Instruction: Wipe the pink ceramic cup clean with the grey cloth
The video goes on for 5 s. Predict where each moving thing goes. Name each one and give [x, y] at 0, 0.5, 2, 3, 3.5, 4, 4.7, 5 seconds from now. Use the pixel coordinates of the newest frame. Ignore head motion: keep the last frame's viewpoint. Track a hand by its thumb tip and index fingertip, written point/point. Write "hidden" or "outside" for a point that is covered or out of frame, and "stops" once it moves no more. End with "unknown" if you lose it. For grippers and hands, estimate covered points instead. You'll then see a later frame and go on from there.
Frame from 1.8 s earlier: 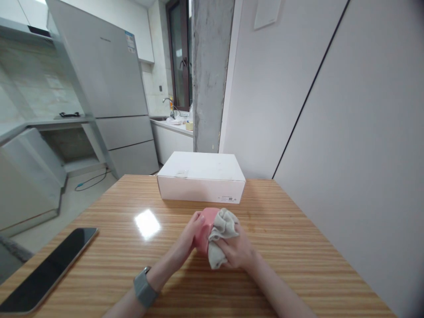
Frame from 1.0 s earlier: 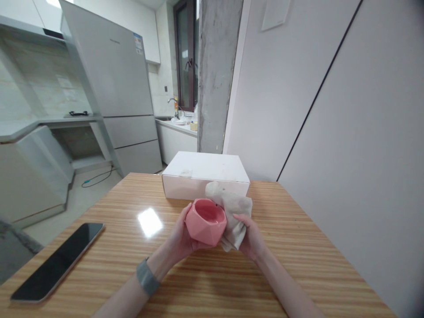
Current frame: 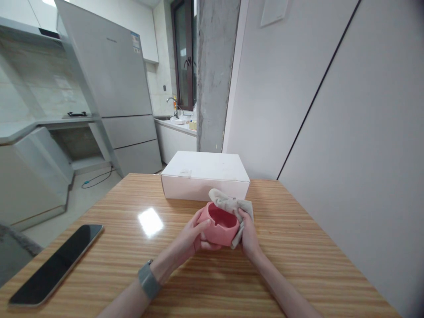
pink ceramic cup: [219, 225] [214, 224] [219, 230] [220, 230] [211, 217] [215, 227] [211, 215] [212, 218]
grey cloth: [229, 214] [232, 211] [233, 210] [234, 209] [226, 211] [224, 217] [222, 227] [228, 221]
left hand: [209, 217]/[212, 207] [206, 214]/[209, 209] [204, 214]/[212, 212] [207, 215]/[212, 211] [203, 212]/[202, 200] [210, 231]/[211, 206] [194, 205]/[208, 206] [204, 211]/[206, 208]

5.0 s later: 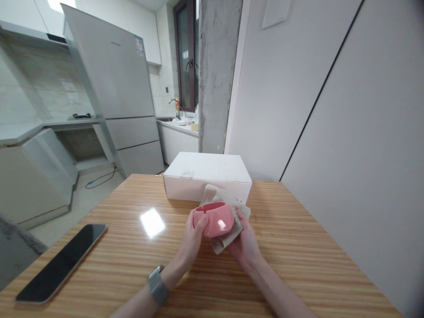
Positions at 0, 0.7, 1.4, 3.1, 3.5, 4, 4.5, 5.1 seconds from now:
pink ceramic cup: [215, 219] [219, 222] [209, 220] hidden [201, 213] [219, 221] [219, 226] [207, 213]
grey cloth: [231, 223] [233, 210] [225, 215] [210, 216] [212, 211] [234, 208] [235, 210] [225, 223]
left hand: [206, 212]/[208, 210] [220, 229]/[205, 203] [212, 217]/[202, 203] unknown
right hand: [235, 209]/[221, 206] [238, 207]/[226, 205] [226, 219]/[219, 212] [211, 236]/[207, 215] [213, 230]/[213, 210] [236, 207]/[222, 205] [239, 205]/[229, 203] [228, 210]/[217, 205]

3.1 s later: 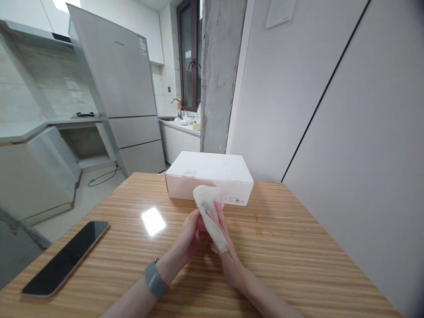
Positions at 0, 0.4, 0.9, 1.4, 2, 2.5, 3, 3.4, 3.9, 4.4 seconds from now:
pink ceramic cup: hidden [202, 212] [220, 220] [221, 225] [208, 213] [208, 212] [215, 221] [221, 224] [221, 221] hidden
grey cloth: [211, 215] [213, 210] [236, 207] [236, 210] [226, 222] [222, 231] [235, 214] [241, 216] [241, 214] [241, 218]
right hand: [213, 235]/[209, 214] [214, 229]/[214, 209] [238, 207]/[223, 205] [241, 205]/[230, 203] [230, 210]/[218, 204] [226, 213]/[213, 208] [237, 209]/[228, 204] [240, 208]/[230, 205] [240, 204]/[231, 203] [238, 207]/[228, 206]

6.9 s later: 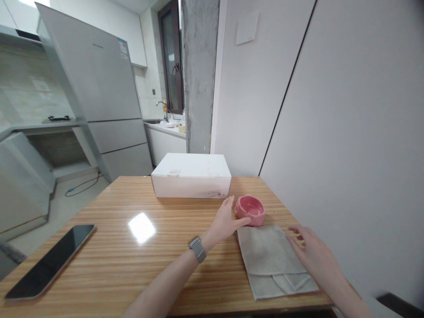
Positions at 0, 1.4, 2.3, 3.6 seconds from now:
left hand: [251, 221]/[239, 199] [189, 262]/[190, 271] [189, 263]/[190, 275] [190, 264]/[189, 276]
right hand: [288, 235]/[288, 231] [204, 260]/[205, 273] stops

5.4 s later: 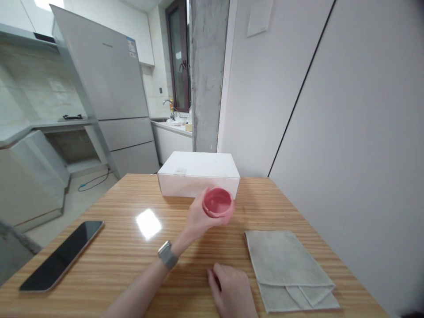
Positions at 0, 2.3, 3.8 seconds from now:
pink ceramic cup: [219, 205] [151, 205] [151, 205]
grey cloth: [288, 268] [212, 258] [111, 273]
right hand: [214, 269]/[213, 282] [223, 273]/[221, 260] [210, 255]/[210, 269]

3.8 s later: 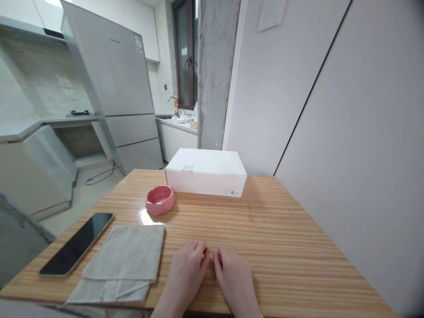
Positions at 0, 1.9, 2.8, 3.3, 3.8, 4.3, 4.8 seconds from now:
pink ceramic cup: [160, 200] [162, 199] [192, 202] [211, 204] stops
grey cloth: [124, 261] [124, 261] [124, 261] [123, 274] [208, 256] [255, 233] [222, 197]
left hand: [204, 250]/[206, 257] [172, 204]/[162, 194] unknown
right hand: [217, 251]/[217, 264] [217, 255]/[218, 269] [218, 255]/[219, 268] [218, 250]/[220, 265] [234, 245]/[212, 250] [257, 227]/[255, 223] [216, 218]/[213, 200]

